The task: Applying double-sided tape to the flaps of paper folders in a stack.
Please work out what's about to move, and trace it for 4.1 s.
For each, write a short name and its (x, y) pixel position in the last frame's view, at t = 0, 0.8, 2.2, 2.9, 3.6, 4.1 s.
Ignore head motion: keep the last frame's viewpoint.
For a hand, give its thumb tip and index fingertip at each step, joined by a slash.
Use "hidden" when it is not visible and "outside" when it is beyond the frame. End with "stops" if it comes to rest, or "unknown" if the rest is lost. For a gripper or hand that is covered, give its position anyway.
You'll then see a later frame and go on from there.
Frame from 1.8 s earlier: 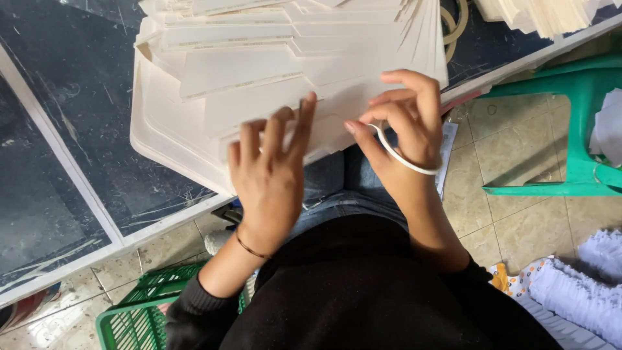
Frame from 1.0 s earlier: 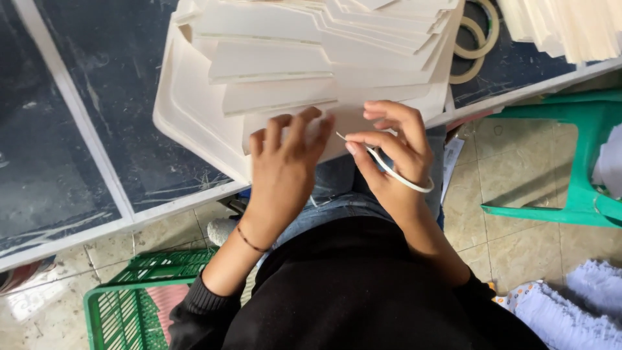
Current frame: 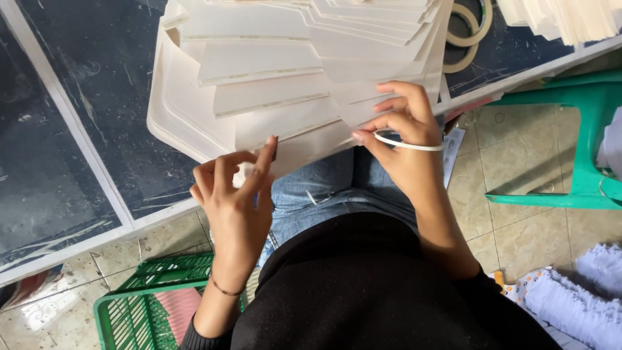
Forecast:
thin white tape roll: (408, 142) (393, 138) (404, 141) (405, 133) (336, 179) (339, 186)
left hand: (264, 176)/(271, 141) (301, 138)/(325, 116) (269, 170)/(278, 140) (309, 132)/(327, 110) (255, 164)/(252, 119) (262, 176)/(236, 135)
right hand: (354, 128)/(367, 128) (348, 115)/(353, 114) (351, 132)/(363, 134) (356, 105)/(363, 97) (287, 180)/(289, 174) (289, 169)/(292, 160)

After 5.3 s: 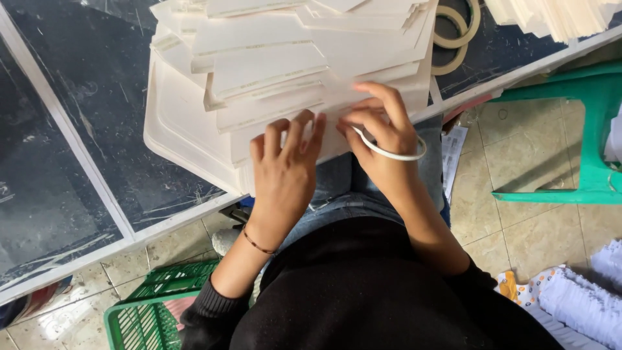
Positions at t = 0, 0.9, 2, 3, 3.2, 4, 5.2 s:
thin white tape roll: (391, 145) (318, 189) (382, 136) (311, 185) (319, 196) (409, 157) (322, 192)
left hand: (300, 144)/(321, 118) (256, 189)/(223, 146) (266, 125)/(294, 86) (246, 182)/(222, 140) (255, 185)/(221, 144) (283, 137)/(293, 103) (248, 181)/(228, 136)
right hand: (341, 119)/(347, 118) (268, 186)/(269, 184) (339, 115)/(340, 119) (266, 189)/(267, 185) (272, 178)/(278, 173) (348, 128)/(363, 134) (270, 190)/(271, 187)

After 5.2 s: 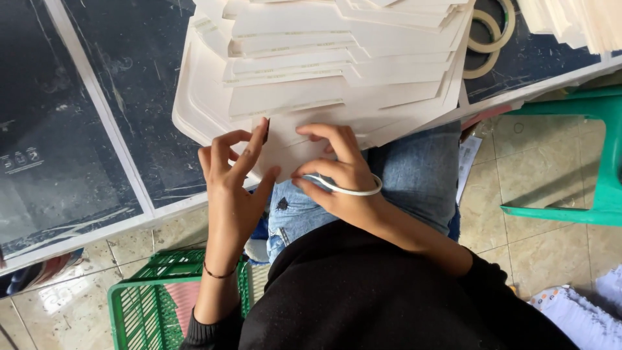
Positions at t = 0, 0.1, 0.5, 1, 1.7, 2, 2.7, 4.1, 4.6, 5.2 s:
thin white tape roll: (346, 184) (342, 185) (373, 183) (425, 150) (406, 149) (412, 172) (343, 188) (362, 167) (355, 167) (356, 171)
left hand: (273, 167)/(261, 120) (270, 170)/(257, 125) (279, 171)/(253, 129) (344, 161)/(337, 114) (322, 149)/(343, 121) (324, 143)/(344, 121) (281, 174)/(267, 138) (259, 159)/(216, 111) (265, 170)/(268, 151) (266, 196)/(300, 155)
right hand: (295, 177)/(297, 174) (290, 178)/(293, 176) (321, 163)/(327, 161) (375, 130)/(388, 133) (356, 121)/(365, 121) (357, 140)/(361, 140) (293, 173)/(295, 172) (308, 157)/(319, 151) (312, 151)/(318, 150) (315, 151)/(319, 153)

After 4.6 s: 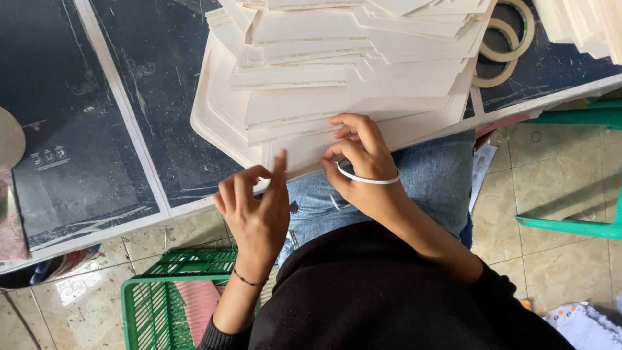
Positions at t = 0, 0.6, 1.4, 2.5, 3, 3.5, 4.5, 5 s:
thin white tape roll: (367, 174) (368, 179) (417, 240) hidden hidden hidden hidden hidden
bundle of white paper folders: (355, 58) (355, 58) (355, 58) outside (375, 2) outside (410, 123) (425, 193)
left hand: (279, 175)/(282, 156) (279, 200)/(313, 161) (400, 207)/(409, 175) outside (366, 81)/(400, 58) (217, 13)/outside (302, 116)/outside unknown
right hand: (325, 157)/(331, 157) (328, 158)/(332, 159) (412, 273)/(376, 283) (532, 72)/(533, 46) (482, 5)/outside (529, 65)/outside (603, 136)/outside (591, 155)/outside

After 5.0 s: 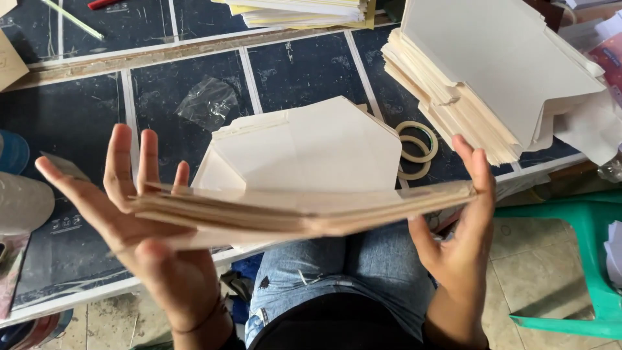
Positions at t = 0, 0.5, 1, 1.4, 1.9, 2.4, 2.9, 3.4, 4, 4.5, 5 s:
bundle of white paper folders: (301, 216) (331, 143) (314, 179) (312, 182) (300, 182) (302, 191) (307, 178) (308, 181) (320, 175) (346, 165) (318, 191)
left hand: (159, 241)/(46, 168) (235, 138)/(158, 84) (226, 164)/(133, 142) (219, 169)/(141, 143) (146, 159)/(99, 145) (170, 192)/(97, 135) (203, 184)/(135, 130) (179, 146)/(117, 120) (173, 136)/(116, 122) (199, 162)/(132, 121) (241, 189)/(137, 132)
right hand: (415, 206)/(483, 152) (417, 181)/(476, 135) (419, 190)/(467, 179) (412, 199)/(466, 171) (450, 188)/(478, 158) (420, 193)/(492, 142) (431, 189)/(450, 171) (452, 173)/(474, 150) (488, 171)/(492, 167) (464, 225)/(524, 148) (422, 190)/(456, 153)

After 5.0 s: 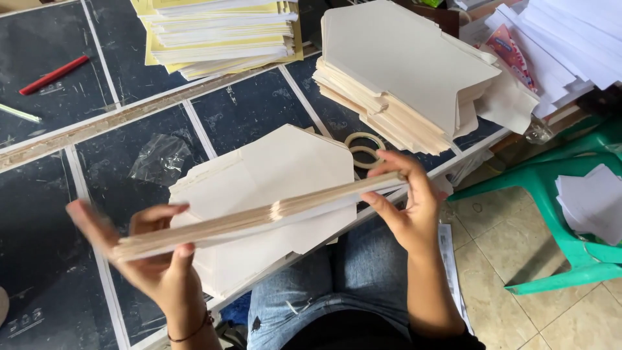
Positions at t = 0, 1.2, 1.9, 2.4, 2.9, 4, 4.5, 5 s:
bundle of white paper folders: (267, 218) (308, 116) (267, 200) (258, 193) (257, 185) (385, 67) stops
cream tape roll with green core: (365, 150) (365, 150) (365, 150) (365, 150) (365, 150) (365, 150) (370, 150) (288, 219)
left hand: (192, 235)/(77, 206) (232, 208)/(118, 167) (236, 216)/(206, 143) (189, 215)/(36, 214) (183, 180)/(34, 208) (177, 219)/(110, 206) (216, 222)/(159, 195) (270, 218)/(225, 177)
right hand: (362, 193)/(381, 155) (395, 152)/(387, 167) (325, 198)/(337, 168) (331, 186)/(339, 142) (324, 194)/(346, 203) (452, 74)/(462, 85) (373, 168)/(371, 166) (320, 215)/(318, 228)

